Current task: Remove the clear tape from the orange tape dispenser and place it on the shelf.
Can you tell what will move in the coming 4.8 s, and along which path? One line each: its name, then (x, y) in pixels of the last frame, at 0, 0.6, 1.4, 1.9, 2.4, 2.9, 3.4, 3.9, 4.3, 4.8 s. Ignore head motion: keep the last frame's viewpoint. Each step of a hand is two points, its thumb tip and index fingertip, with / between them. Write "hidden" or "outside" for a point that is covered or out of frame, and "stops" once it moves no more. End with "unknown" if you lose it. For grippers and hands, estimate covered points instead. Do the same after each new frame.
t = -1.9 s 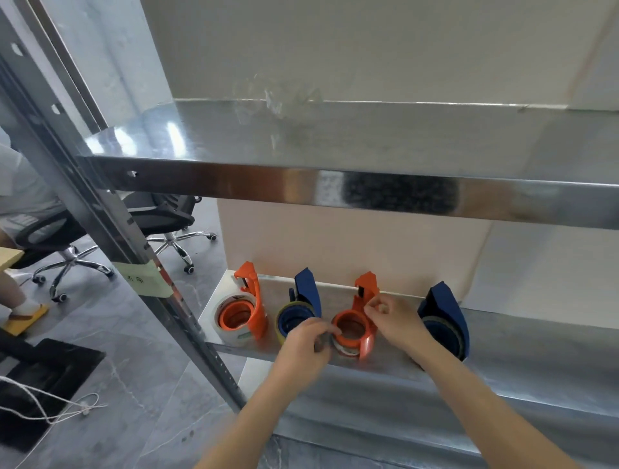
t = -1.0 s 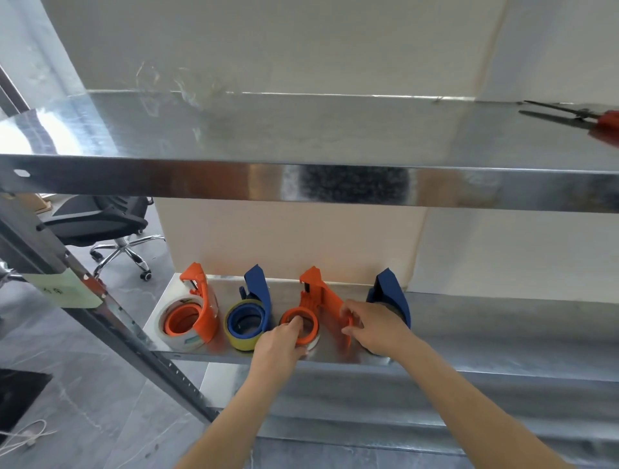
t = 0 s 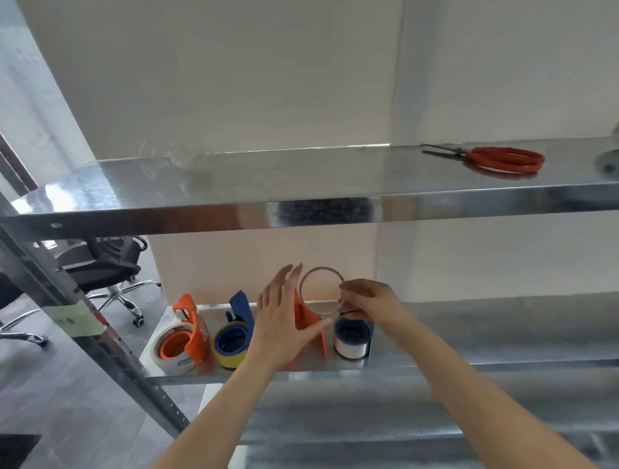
nearly empty clear tape roll: (322, 291) (459, 314) outside outside outside outside outside outside outside outside
left hand: (330, 318)/(302, 265) (475, 344)/(450, 288) outside outside outside outside outside outside outside outside
right hand: (341, 295)/(339, 289) (489, 322)/(483, 302) outside outside outside outside outside outside outside outside

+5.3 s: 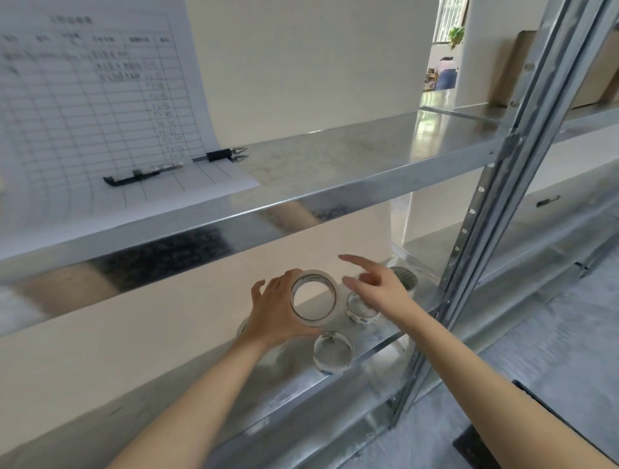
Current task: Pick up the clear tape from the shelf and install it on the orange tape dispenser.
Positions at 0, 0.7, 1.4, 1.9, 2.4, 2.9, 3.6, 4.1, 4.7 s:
full clear tape roll with printed label: (314, 297) (222, 323) outside hidden hidden hidden hidden outside outside
left hand: (326, 328)/(308, 273) (223, 361)/(205, 292) outside unknown
right hand: (344, 279)/(339, 261) (233, 317)/(230, 295) outside unknown

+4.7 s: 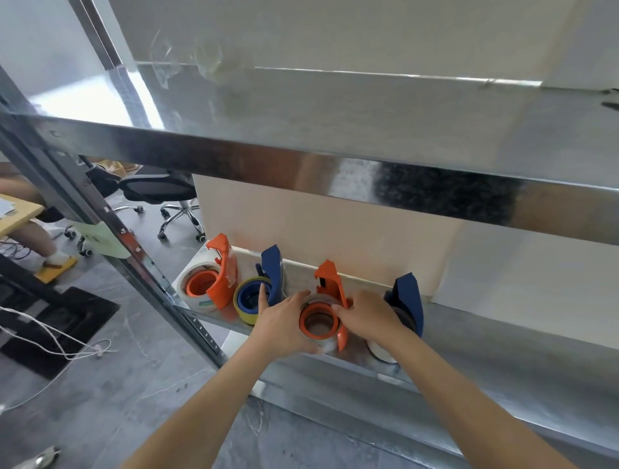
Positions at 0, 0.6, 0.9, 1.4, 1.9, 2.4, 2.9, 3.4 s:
orange tape dispenser: (328, 308) (317, 283) (304, 279) (286, 275) (259, 298) (311, 324) (313, 324) (304, 319)
full clear tape roll with printed label: (319, 322) (316, 321) (316, 329) (306, 339) (247, 421) outside outside outside
left hand: (331, 342)/(311, 291) (294, 308)/(295, 284) (316, 298)/(328, 315) (291, 291)/(304, 316) (236, 334)/(251, 370) (291, 385)/(308, 429) (302, 402)/(318, 432) (300, 397)/(322, 412)
right hand: (331, 305)/(342, 320) (334, 299)/(326, 293) (330, 307)/(317, 296) (322, 301)/(328, 303) (246, 406)/(261, 429) (323, 464)/outside outside outside

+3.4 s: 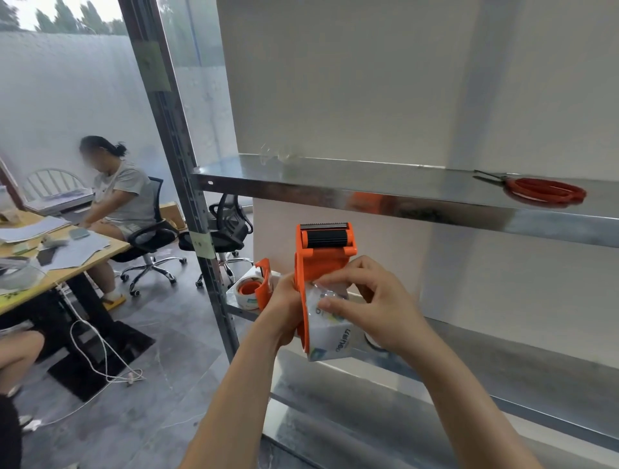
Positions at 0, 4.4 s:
orange tape dispenser: (322, 274) (334, 245)
full clear tape roll with printed label: (331, 320) (349, 284)
left hand: (320, 275)/(328, 280) (335, 215)/(319, 196)
right hand: (315, 296)/(314, 279) (363, 226)/(333, 247)

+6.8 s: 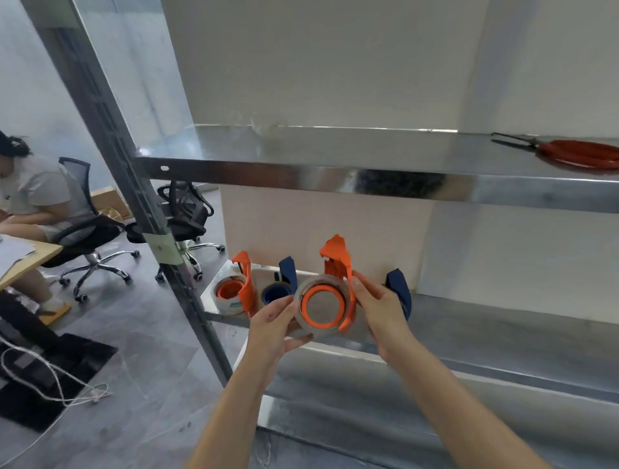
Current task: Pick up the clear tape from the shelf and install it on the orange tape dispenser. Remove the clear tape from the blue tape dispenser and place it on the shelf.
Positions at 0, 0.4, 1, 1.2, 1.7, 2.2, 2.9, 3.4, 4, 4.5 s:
blue tape dispenser: (399, 293) (399, 293) (399, 293) (399, 293) (393, 298) (399, 301) (395, 307) stops
thin whitish clear tape roll: (388, 315) (388, 315) (388, 315) (388, 315) (386, 314) (383, 316) (391, 290) (438, 289) (604, 363) outside
left hand: (300, 304)/(302, 300) (306, 307)/(310, 300) (306, 316)/(312, 301) (308, 305)/(312, 296) (397, 321)/(386, 293) (397, 325)/(384, 296) (405, 307)/(397, 268) (462, 320)/(451, 267) outside outside
right hand: (352, 277)/(346, 268) (345, 281)/(338, 274) (343, 292)/(335, 286) (343, 291)/(333, 289) (398, 297)/(406, 284) (416, 302)/(414, 287) (416, 277)/(420, 267) (449, 317)/(458, 267) outside outside

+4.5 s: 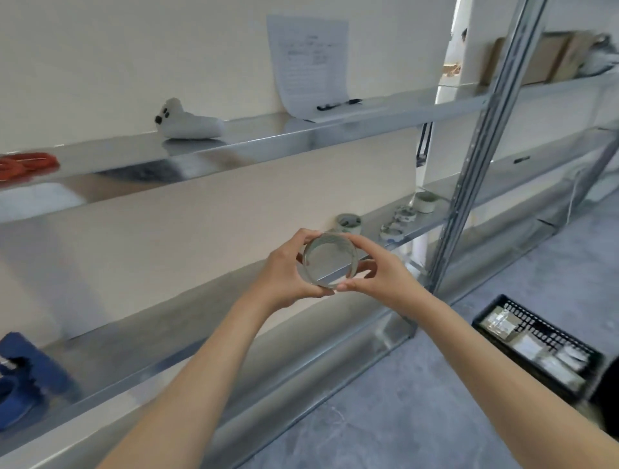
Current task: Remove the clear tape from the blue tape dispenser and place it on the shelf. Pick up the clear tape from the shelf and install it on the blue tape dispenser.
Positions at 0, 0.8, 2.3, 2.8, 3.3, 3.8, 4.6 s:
thin whitish clear tape roll: (329, 260) (384, 219) (366, 242) (356, 237) (356, 237) (356, 237) hidden
full clear tape roll with printed label: (348, 225) hidden (340, 219) (335, 212) (290, 214) (173, 271) outside
left hand: (336, 294)/(326, 240) (391, 235)/(386, 202) (348, 216)/(344, 215) (344, 208)/(341, 211) (310, 217)/(307, 210) (200, 282)/(193, 277) outside
right hand: (334, 288)/(336, 236) (391, 231)/(395, 201) (373, 239)/(375, 223) (357, 201)/(352, 202) (317, 210)/(313, 206) (209, 271)/(201, 269) (8, 394)/outside

